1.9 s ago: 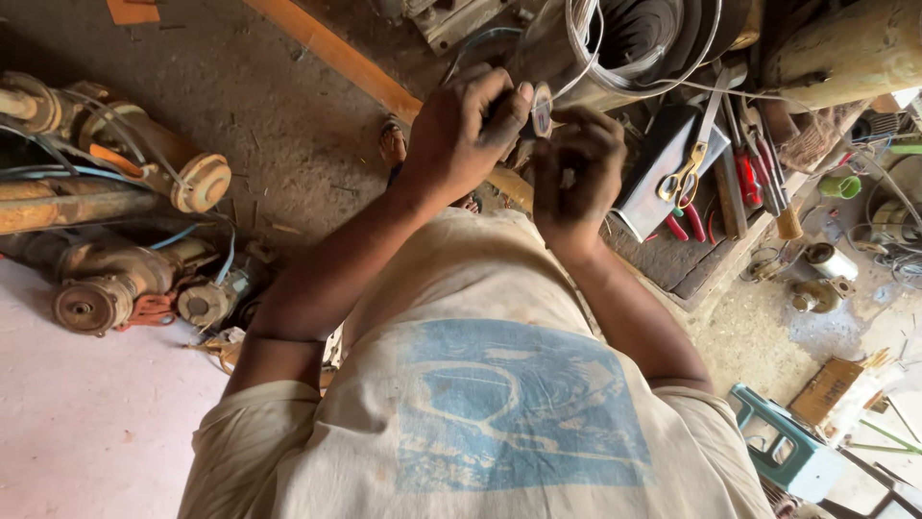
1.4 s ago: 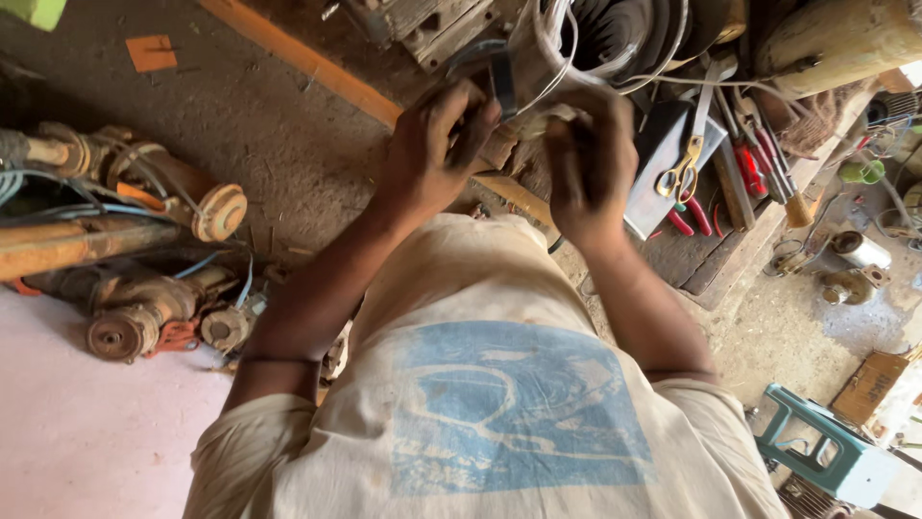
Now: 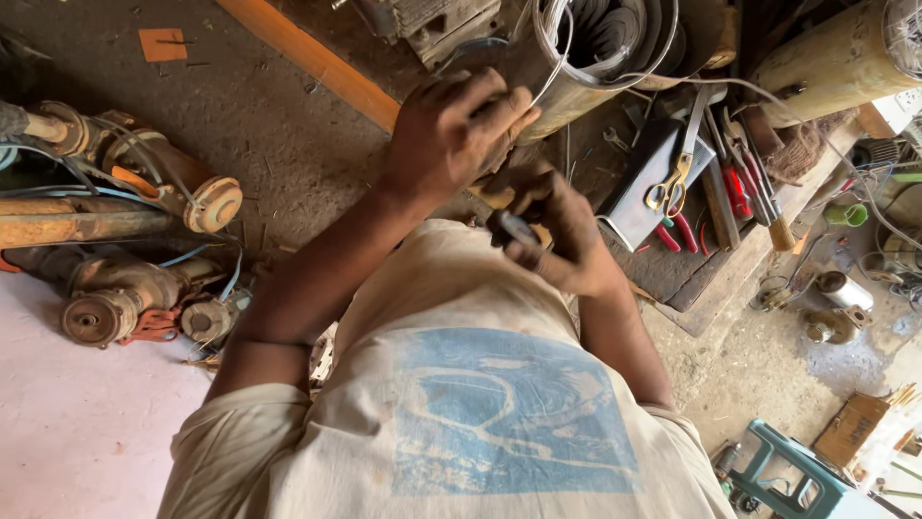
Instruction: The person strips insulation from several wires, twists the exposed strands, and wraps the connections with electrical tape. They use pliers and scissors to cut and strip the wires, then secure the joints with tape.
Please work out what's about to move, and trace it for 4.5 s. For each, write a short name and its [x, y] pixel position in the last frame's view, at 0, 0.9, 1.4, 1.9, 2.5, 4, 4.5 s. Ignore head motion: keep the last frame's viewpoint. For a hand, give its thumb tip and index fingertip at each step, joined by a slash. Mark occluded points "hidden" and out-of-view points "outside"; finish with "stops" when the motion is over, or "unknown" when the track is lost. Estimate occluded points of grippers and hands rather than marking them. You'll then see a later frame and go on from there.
black electrical tape roll: [514, 231] [513, 162] [470, 167] [464, 155] [438, 111] [453, 105] [445, 82]
black cable with colored cores: [516, 115] [467, 140] [459, 136] [480, 130] [477, 119] [481, 118] [475, 110]
left hand: [521, 115]/[519, 95] [433, 170]/[426, 157] [448, 175]/[436, 164] [434, 167]/[412, 124] [447, 137]/[426, 123] [447, 124]/[441, 129] [459, 112]/[438, 132]
right hand: [503, 240]/[506, 208] [533, 176]/[530, 171] [461, 205]/[477, 184] [471, 176]/[473, 167] [454, 147]/[471, 106] [464, 154]/[480, 128] [487, 138]/[501, 106]

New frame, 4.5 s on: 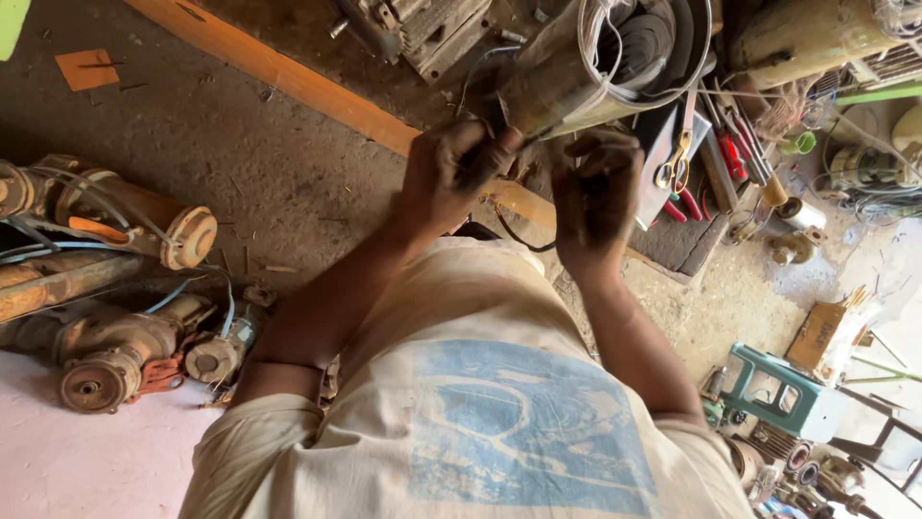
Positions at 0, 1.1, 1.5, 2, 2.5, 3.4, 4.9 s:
black electrical tape roll: [496, 115] [522, 161] [504, 179] [466, 135] [469, 157] [500, 163] hidden
black cable with colored cores: [530, 140] [501, 167] [498, 168] [474, 163] [464, 182] [490, 161] [484, 147]
left hand: [516, 144]/[492, 164] [495, 185]/[494, 161] [492, 163]/[478, 176] [468, 158]/[437, 181] [472, 183]/[454, 177] [497, 144]/[480, 163] [497, 130]/[488, 142]
right hand: [556, 172]/[577, 143] [559, 177]/[574, 147] [503, 187]/[513, 181] [503, 183]/[518, 170] [510, 187]/[521, 161] [514, 187]/[529, 171] [523, 321]/[509, 321]

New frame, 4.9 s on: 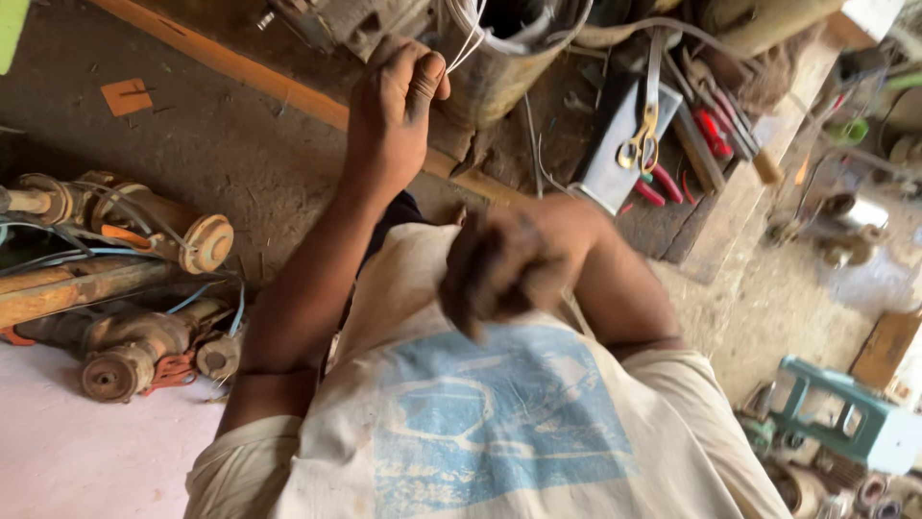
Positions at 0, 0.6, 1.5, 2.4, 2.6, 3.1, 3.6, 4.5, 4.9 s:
black cable with colored cores: [429, 84] [409, 115] [461, 179] [506, 214] [495, 214] [462, 241] [498, 206] [515, 192] [494, 201]
long white lead wire: [670, 24] [670, 24] hidden hidden hidden hidden hidden hidden [504, 201]
left hand: [441, 59]/[437, 80] [403, 130]/[415, 134] [479, 67]/[505, 62] [529, 118]/[512, 94] [509, 100]/[502, 88] [468, 245]/[482, 242] [524, 182]/[521, 186] unknown
right hand: [484, 300]/[471, 302] [503, 163]/[498, 140] [441, 262]/[438, 229] [498, 293]/[510, 262] [500, 296]/[504, 267] [472, 271]/[484, 264] [504, 259]/[498, 247] [524, 244]/[517, 227] [502, 247]/[503, 226]

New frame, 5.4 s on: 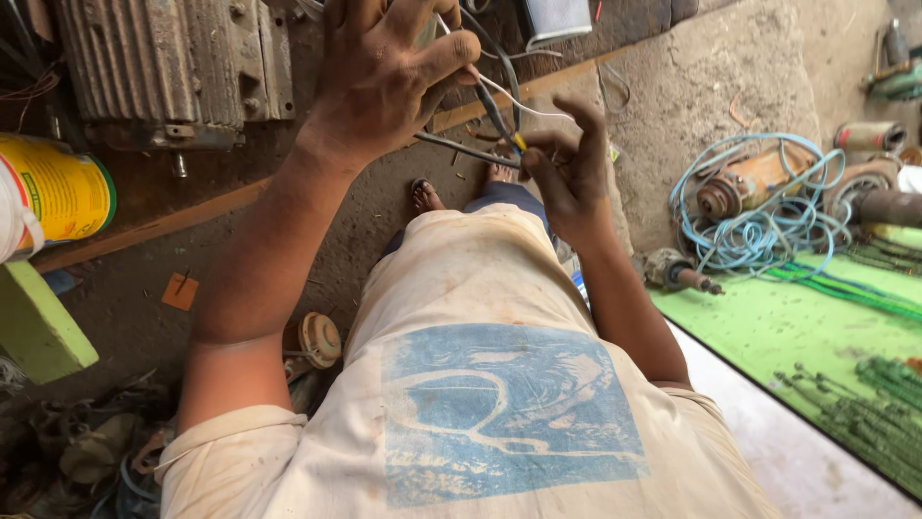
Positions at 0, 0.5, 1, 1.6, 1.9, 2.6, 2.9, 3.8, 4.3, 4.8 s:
black cable with colored cores: [493, 112] [478, 79] stops
long white lead wire: [526, 110] [512, 113] [509, 131] outside outside outside outside outside [601, 43] [578, 24]
small dark knife: hidden hidden hidden hidden hidden hidden [533, 1] outside [526, 28] outside
left hand: [473, 77]/[451, 65] [489, 105]/[497, 83] [496, 129]/[481, 113] outside outside outside outside [484, 13]/[458, 7] [525, 52]/[499, 55] [512, 71]/[482, 91]
right hand: [532, 154]/[552, 110] [524, 126]/[529, 115] [531, 141]/[527, 133] outside outside [607, 3]/[570, 1] [542, 23]/outside [513, 29]/outside [551, 63]/[517, 15] outside

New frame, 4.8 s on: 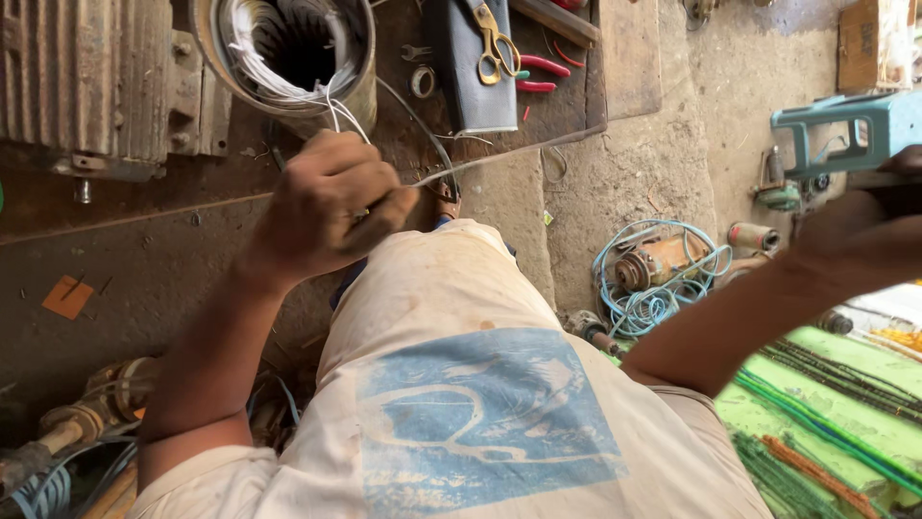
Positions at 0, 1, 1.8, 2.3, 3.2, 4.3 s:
black cable with colored cores: [389, 189] [389, 189] [389, 189] [389, 189] [389, 189] [409, 198]
long white lead wire: [483, 161] [512, 196] [547, 187] [494, 140] [459, 135] [459, 135]
small dark knife: [886, 180] [468, 169] [791, 144] [517, 175] hidden hidden
left hand: [420, 192]/[394, 202] [450, 208]/[421, 194] [460, 198]/[425, 196] [457, 163]/[416, 155] [322, 204]/[313, 192] [442, 265]/[414, 237]
right hand: [888, 166]/[882, 145] [459, 208]/[447, 148] [767, 178]/[765, 144] [535, 195]/[506, 149] [482, 38]/outside [441, 230]/[428, 225]

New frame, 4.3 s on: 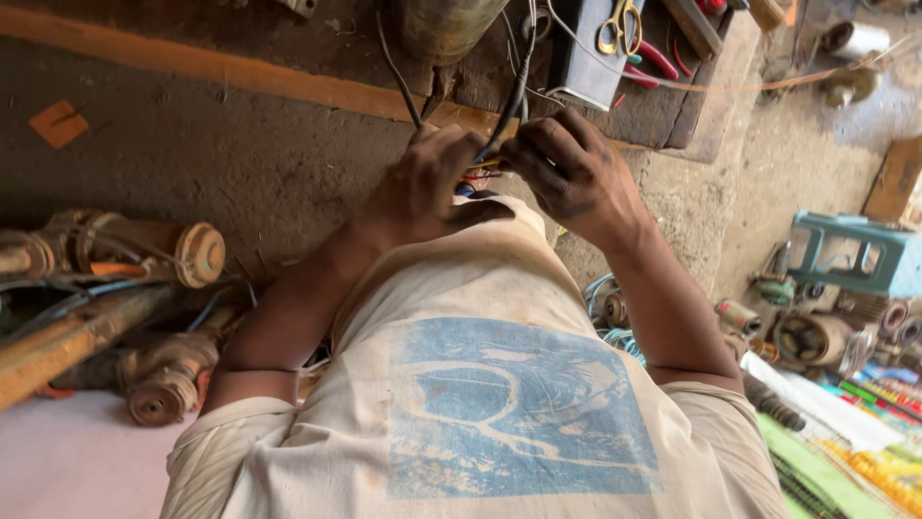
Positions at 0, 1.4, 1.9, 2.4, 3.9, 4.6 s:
black cable with colored cores: [510, 107] [490, 125] [490, 128] [489, 128] [494, 131] [494, 122]
long white lead wire: [598, 61] [497, 143] [506, 142] [499, 142] [509, 135] [510, 136]
left hand: [503, 197]/[487, 158] [493, 168]/[491, 158] [496, 170]/[492, 160] [500, 162]/[490, 160] [507, 170]/[503, 148] [504, 170]/[501, 156]
right hand: [515, 162]/[507, 150] [507, 196]/[506, 193] [496, 204]/[490, 197] [494, 198]/[502, 195] [506, 187]/[504, 196] [540, 159]/[544, 166]

